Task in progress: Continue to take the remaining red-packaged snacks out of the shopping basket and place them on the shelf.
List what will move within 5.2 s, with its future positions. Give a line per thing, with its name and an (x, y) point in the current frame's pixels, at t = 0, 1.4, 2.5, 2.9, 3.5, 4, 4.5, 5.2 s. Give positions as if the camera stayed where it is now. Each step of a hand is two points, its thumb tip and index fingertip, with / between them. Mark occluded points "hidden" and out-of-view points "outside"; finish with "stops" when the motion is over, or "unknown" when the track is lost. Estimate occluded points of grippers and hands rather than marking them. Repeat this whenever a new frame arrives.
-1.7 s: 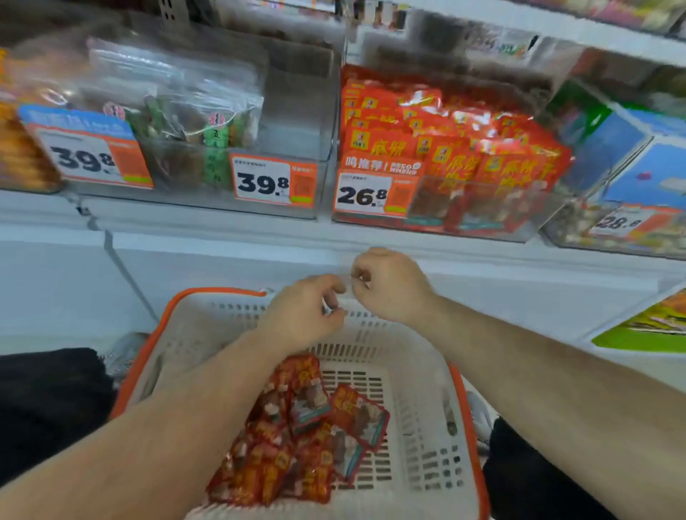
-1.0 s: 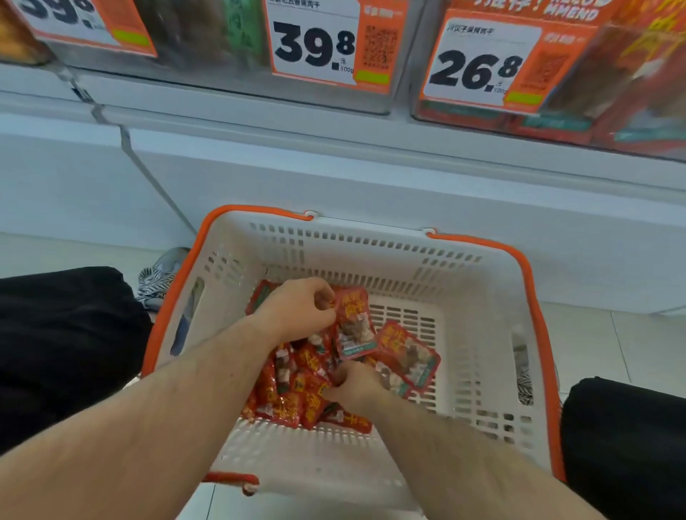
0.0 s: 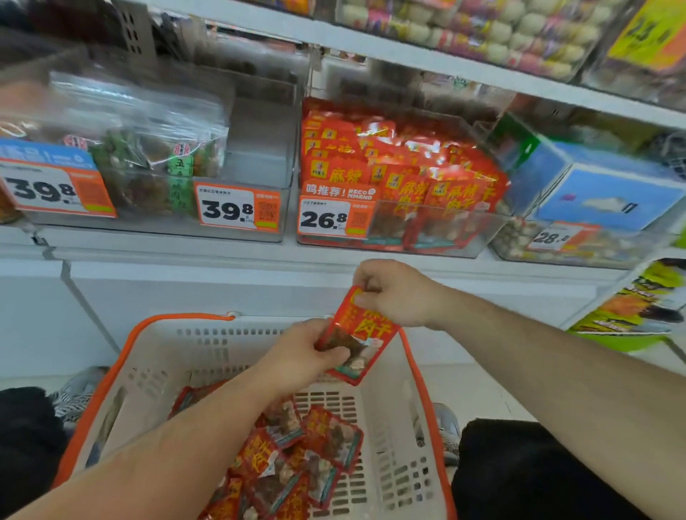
red snack packet: (359, 336) (477, 182) (463, 206) (463, 206) (463, 206) hidden hidden hidden
red snack packet: (266, 467) (266, 467) (266, 467) (266, 467) (266, 467) (260, 458) (305, 360) (405, 235)
left hand: (347, 353)/(349, 343) (358, 218)/(310, 141) (355, 220)/(306, 148) (358, 218)/(310, 143) (287, 376)/(291, 369) (254, 406)/(258, 395) (297, 346)/(260, 320) (397, 260)/(392, 219)
right hand: (355, 296)/(359, 294) (499, 180)/(499, 172) (483, 179)/(481, 147) (508, 175)/(519, 151) (315, 367)/(316, 366) (266, 464)/(282, 440) (318, 369)/(312, 371) (392, 246)/(399, 216)

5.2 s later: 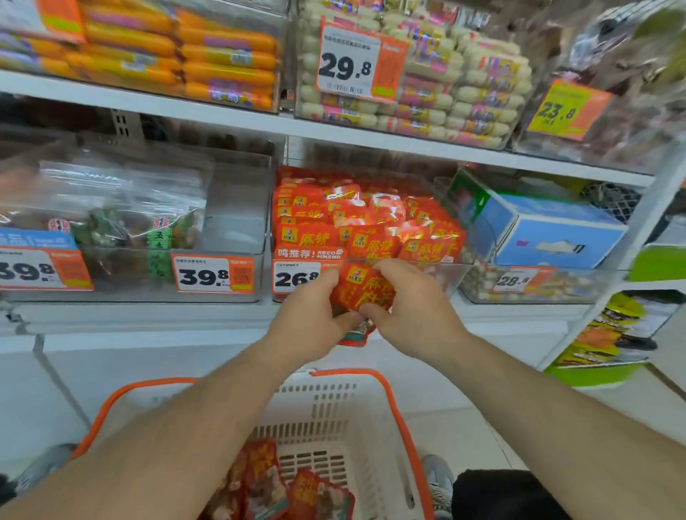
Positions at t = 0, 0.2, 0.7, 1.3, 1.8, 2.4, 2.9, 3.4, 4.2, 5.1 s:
red snack packet: (360, 300) (389, 244) (474, 208) (445, 240) hidden hidden hidden hidden hidden hidden
red snack packet: (320, 499) (320, 499) (320, 499) (320, 499) (320, 499) (320, 499) (317, 519) (306, 413) (453, 214) (452, 240)
left hand: (365, 316)/(358, 277) (348, 276)/(309, 205) (338, 266)/(286, 196) (336, 269)/(287, 201) (334, 264)/(299, 216) (244, 451)/(246, 461) (244, 468)/(252, 462) (305, 423)/(300, 402) (341, 262)/(291, 197) (320, 280)/(280, 212)
right hand: (359, 303)/(364, 275) (399, 257)/(407, 247) (485, 216)/(493, 216) (452, 244)/(456, 231) (410, 239)/(412, 232) (301, 475)/(305, 454) outside (321, 408)/(319, 407) (466, 222)/(467, 210) (464, 240)/(463, 238)

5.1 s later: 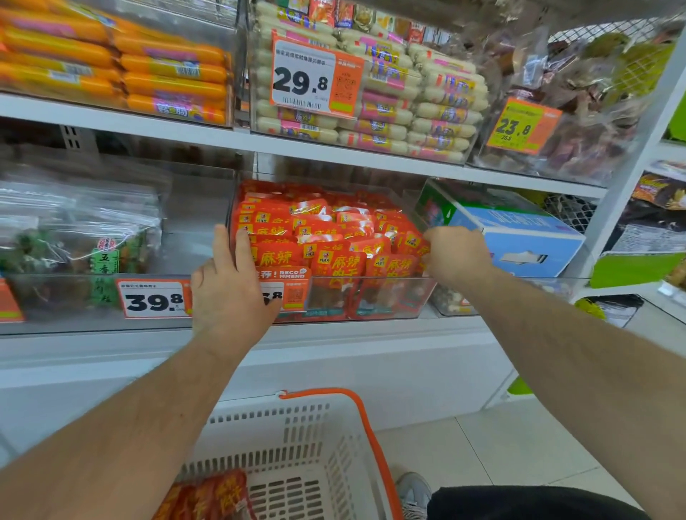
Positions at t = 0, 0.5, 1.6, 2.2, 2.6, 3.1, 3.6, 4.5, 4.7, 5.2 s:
red snack packet: (418, 255) (395, 266) hidden hidden hidden hidden hidden hidden hidden hidden
red snack packet: (233, 496) (233, 496) (233, 496) (222, 518) (250, 490) (249, 405) (321, 316) (425, 238) (417, 247) (407, 256)
left hand: (284, 300)/(238, 231) (285, 299)/(239, 229) (235, 424)/(243, 392) (177, 493)/(182, 476) (197, 490)/(197, 473) (260, 392)/(260, 389) (328, 334)/(320, 304) (292, 306)/(250, 235) (292, 302)/(252, 234) (291, 300)/(252, 234)
right hand: (431, 255)/(429, 252) (400, 264)/(395, 243) (281, 357)/(274, 347) outside (260, 484)/(273, 492) (276, 411)/(282, 419) (337, 314)/(333, 312) (444, 228)/(437, 229) (438, 235)/(431, 238) (416, 260)/(414, 263)

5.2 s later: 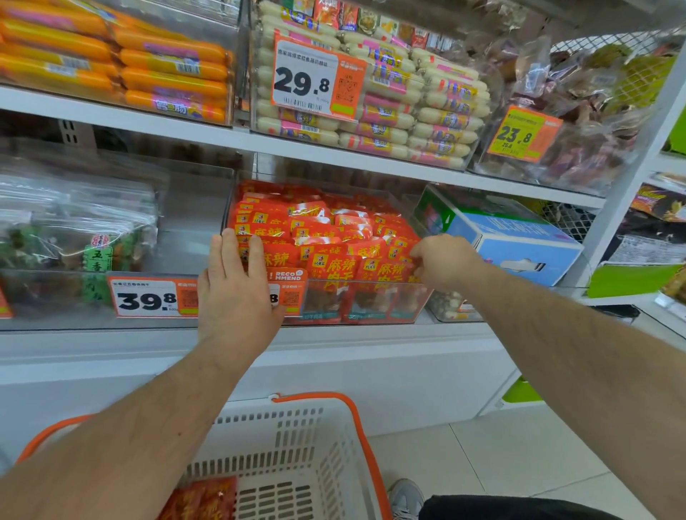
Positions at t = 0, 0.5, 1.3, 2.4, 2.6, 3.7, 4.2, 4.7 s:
red snack packet: (405, 261) (384, 265) hidden hidden hidden hidden hidden hidden
red snack packet: hidden hidden outside (304, 385) (347, 352) (444, 298) (442, 257) (418, 259)
left hand: (286, 302)/(249, 235) (285, 296)/(244, 228) (196, 496)/(203, 482) (310, 380)/(306, 372) (349, 356)/(339, 346) (411, 272)/(405, 254) unknown
right hand: (414, 265)/(412, 268) (405, 256)/(397, 241) outside (307, 366)/(310, 358) (357, 351)/(355, 344) (450, 300)/(447, 294) (447, 265)/(442, 258) (422, 267)/(431, 262)

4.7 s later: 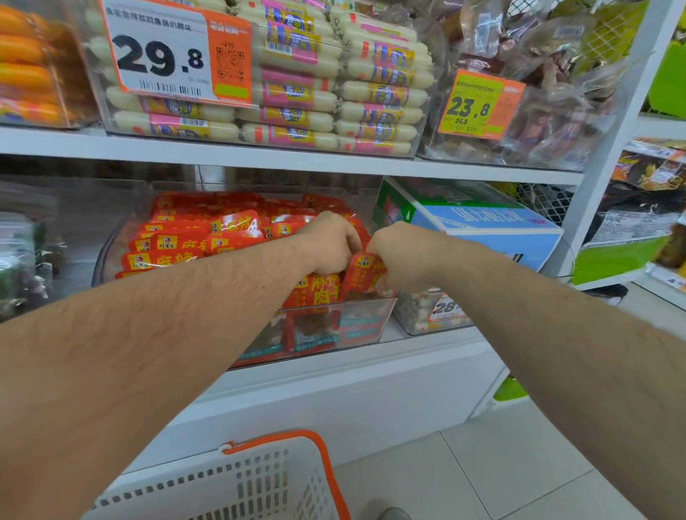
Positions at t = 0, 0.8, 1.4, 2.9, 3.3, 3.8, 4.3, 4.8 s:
red snack packet: (364, 274) (348, 281) hidden hidden hidden hidden hidden hidden
red snack packet: hidden hidden outside outside (97, 508) (207, 354) (303, 269) (293, 275)
left hand: (346, 255)/(358, 255) (327, 283)/(306, 282) (180, 481)/(191, 449) outside (186, 464)/(175, 441) (266, 361)/(263, 321) (305, 292)/(297, 266) (273, 269)/(296, 265)
right hand: (375, 280)/(383, 276) (358, 282)/(363, 279) (198, 463)/(189, 458) outside (202, 440)/(204, 436) (256, 325)/(258, 297) (345, 255)/(350, 244) (326, 259)/(324, 243)

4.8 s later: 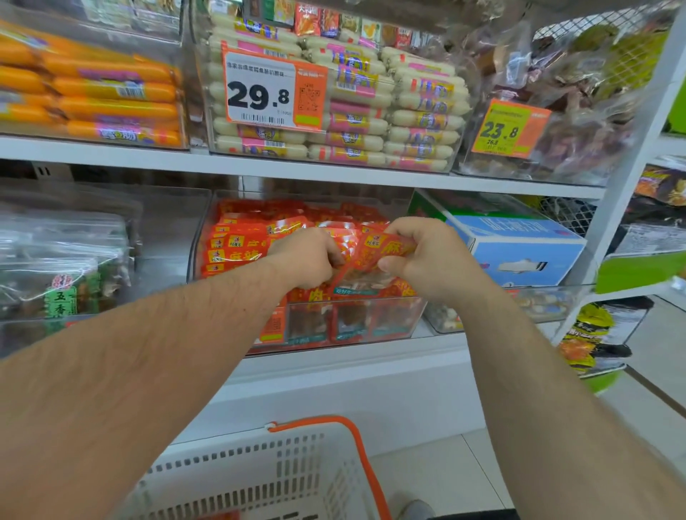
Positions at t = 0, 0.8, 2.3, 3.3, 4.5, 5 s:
red snack packet: (370, 263) (354, 285) hidden hidden hidden hidden
red snack packet: hidden hidden outside (203, 455) (328, 258) (310, 254)
left hand: (323, 267)/(342, 263) (342, 270)/(345, 263) outside (241, 450)/(241, 430) (300, 284)/(280, 289) (285, 284)/(285, 278)
right hand: (375, 258)/(374, 244) (368, 277)/(359, 265) outside (277, 426)/(263, 417) (355, 249)/(353, 238) (337, 241)/(331, 233)

